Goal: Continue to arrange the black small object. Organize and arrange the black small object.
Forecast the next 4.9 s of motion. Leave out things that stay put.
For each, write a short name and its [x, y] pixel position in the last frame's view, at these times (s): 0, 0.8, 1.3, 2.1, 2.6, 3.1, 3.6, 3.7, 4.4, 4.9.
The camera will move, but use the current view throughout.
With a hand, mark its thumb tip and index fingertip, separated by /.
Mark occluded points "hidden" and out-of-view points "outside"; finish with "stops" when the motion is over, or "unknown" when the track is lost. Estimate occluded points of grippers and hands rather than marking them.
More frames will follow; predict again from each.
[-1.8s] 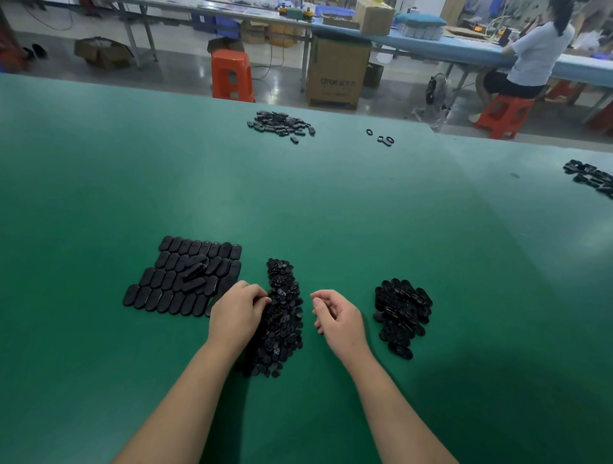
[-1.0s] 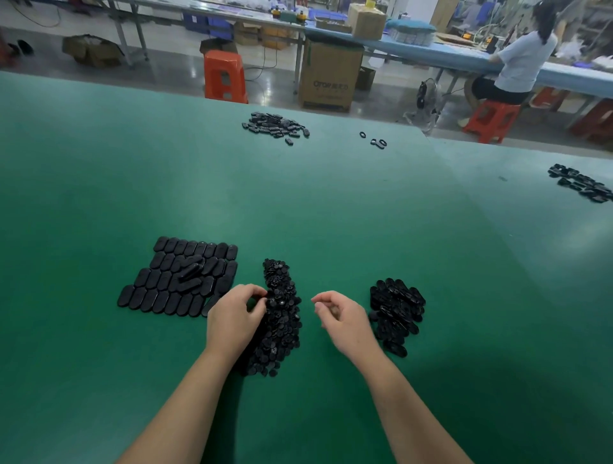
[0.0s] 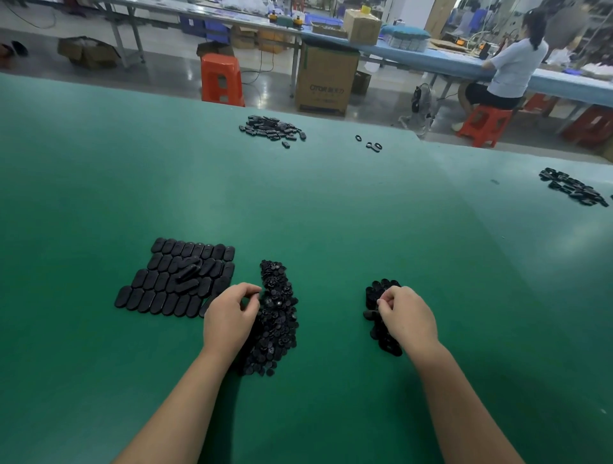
black oval plastic shell: [382, 303] [321, 293] [321, 302] [316, 296] [311, 296] [318, 298] [313, 295] [313, 297] stops
small black plastic button: [259, 294] [255, 292] [252, 289] [254, 292] [258, 288] [311, 297] hidden hidden hidden hidden
left hand: [254, 296]/[259, 290] [253, 294]/[255, 286] [250, 293]/[253, 283] [251, 294]/[257, 288] [256, 293]/[261, 285] [307, 297]/[312, 299] [310, 297]/[306, 282] [311, 301]/[309, 297] stops
right hand: [383, 298]/[383, 304] [323, 294]/[322, 294] [310, 307]/[315, 300] [324, 298]/[325, 295] [318, 301]/[314, 299] stops

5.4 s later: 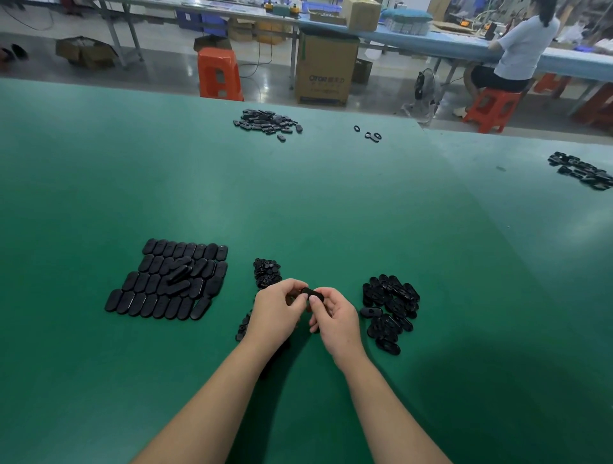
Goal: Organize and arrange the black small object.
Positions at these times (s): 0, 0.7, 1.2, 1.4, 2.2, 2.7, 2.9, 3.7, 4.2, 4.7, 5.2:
black oval plastic shell: [312, 294] [312, 295] [314, 295] [311, 295] [312, 296] [307, 299] [253, 271] [162, 268] stops
left hand: [305, 296]/[311, 292] [302, 296]/[304, 290] [306, 297]/[308, 296] [305, 297]/[308, 289] [303, 297]/[308, 296] [299, 303]/[304, 292] [250, 278]/[248, 268] [248, 281]/[251, 281] [255, 294]/[252, 292] [254, 296]/[250, 300] [256, 296]/[250, 301]
right hand: [312, 299]/[309, 298] [311, 303]/[307, 300] [312, 301]/[308, 301] [311, 301]/[308, 299] [310, 300]/[307, 298] [310, 299]/[306, 298] [312, 298]/[306, 295] [310, 301]/[303, 300] [309, 303]/[303, 303] [337, 299]/[331, 296] [361, 313]/[360, 299]

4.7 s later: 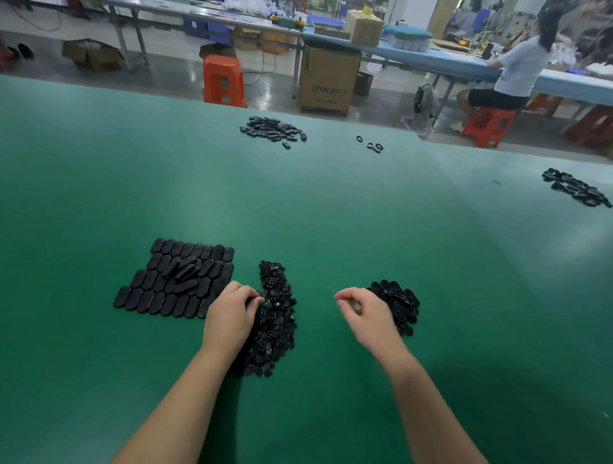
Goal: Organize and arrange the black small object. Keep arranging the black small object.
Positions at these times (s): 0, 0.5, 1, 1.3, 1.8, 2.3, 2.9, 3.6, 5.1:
black oval plastic shell: hidden hidden [364, 287] [337, 285] [319, 294] [327, 290] [325, 297] [324, 294] [330, 296]
small black plastic button: hidden hidden hidden [262, 300] [258, 292] [256, 291] [257, 291] [315, 293] hidden
left hand: [259, 297]/[255, 301] [261, 297]/[256, 302] [258, 298]/[256, 299] [259, 298]/[256, 301] [254, 293]/[251, 298] [249, 295]/[251, 281] [252, 291]/[256, 286] [311, 293]/[315, 293] [320, 296]/[320, 297]
right hand: [341, 302]/[335, 299] [363, 316]/[362, 304] [368, 284]/[362, 285] [347, 285]/[335, 283] [323, 302]/[320, 293] [326, 297]/[326, 293] [319, 301]/[327, 288] [324, 301]/[318, 293] [329, 299]/[322, 298]

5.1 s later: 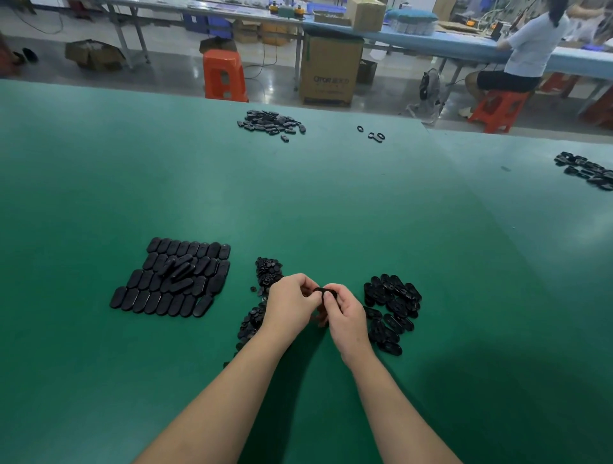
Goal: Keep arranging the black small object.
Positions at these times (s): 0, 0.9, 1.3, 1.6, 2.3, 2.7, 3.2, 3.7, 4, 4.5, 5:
black oval plastic shell: [326, 292] [282, 271] [184, 257] stops
black oval plastic shell: [372, 313] [372, 313] [372, 313] [372, 313] [372, 313] [363, 310] [352, 306] [328, 307] [321, 297] [304, 294] [306, 290]
left hand: [316, 292]/[316, 293] [279, 275]/[277, 267] [191, 255]/[183, 249] [225, 260]/[228, 259] [248, 288]/[251, 289] [244, 282]/[243, 291] [244, 281]/[245, 291] [242, 281]/[243, 288] [239, 284]/[243, 279] [240, 285]/[241, 274] [252, 288]/[257, 282]
right hand: [326, 295]/[319, 294] [324, 290]/[319, 288] [319, 292]/[314, 295] [318, 294]/[312, 296] [315, 298]/[309, 301] [333, 296]/[329, 299] [353, 302]/[346, 302] [320, 309]/[327, 294] [326, 296]/[323, 283] [308, 295]/[308, 288] [313, 295]/[310, 292]

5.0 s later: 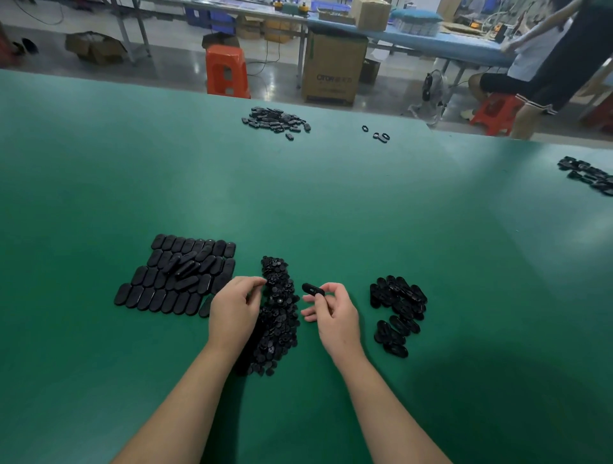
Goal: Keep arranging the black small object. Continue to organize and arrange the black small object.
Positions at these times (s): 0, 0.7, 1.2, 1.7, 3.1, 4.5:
black oval plastic shell: [313, 290] [316, 291] [317, 292] [317, 292] [198, 266] [186, 265]
small black plastic button: [262, 285] [310, 291] hidden hidden hidden hidden
left hand: [258, 288]/[263, 281] [306, 294]/[308, 294] [313, 297]/[311, 296] [310, 296]/[311, 297] [205, 265]/[196, 259] [259, 291]/[259, 292]
right hand: [319, 296]/[317, 292] [318, 296]/[311, 295] [319, 293]/[315, 296] [319, 296]/[313, 295] [315, 295]/[309, 293] [312, 299]/[306, 300]

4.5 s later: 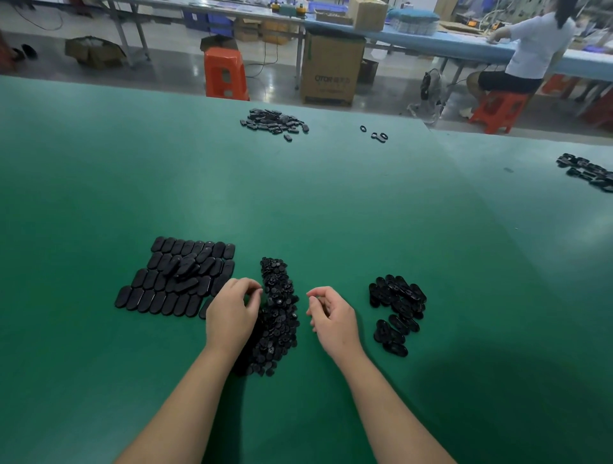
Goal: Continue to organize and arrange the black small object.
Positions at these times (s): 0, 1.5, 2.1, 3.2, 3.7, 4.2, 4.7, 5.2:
small black plastic button: hidden [256, 287] [255, 283] [308, 293] hidden hidden hidden hidden
left hand: [258, 292]/[258, 293] [253, 289]/[255, 291] [250, 287]/[255, 283] [302, 293]/[308, 291] [303, 291]/[302, 281] [305, 295]/[305, 296] [304, 295]/[304, 296] [300, 300]/[306, 291]
right hand: [312, 300]/[305, 300] [324, 298]/[315, 290] [313, 300]/[313, 293] [318, 300]/[309, 297] [318, 301]/[309, 298] [313, 301]/[308, 293] [314, 301]/[309, 296] [313, 299]/[311, 300]

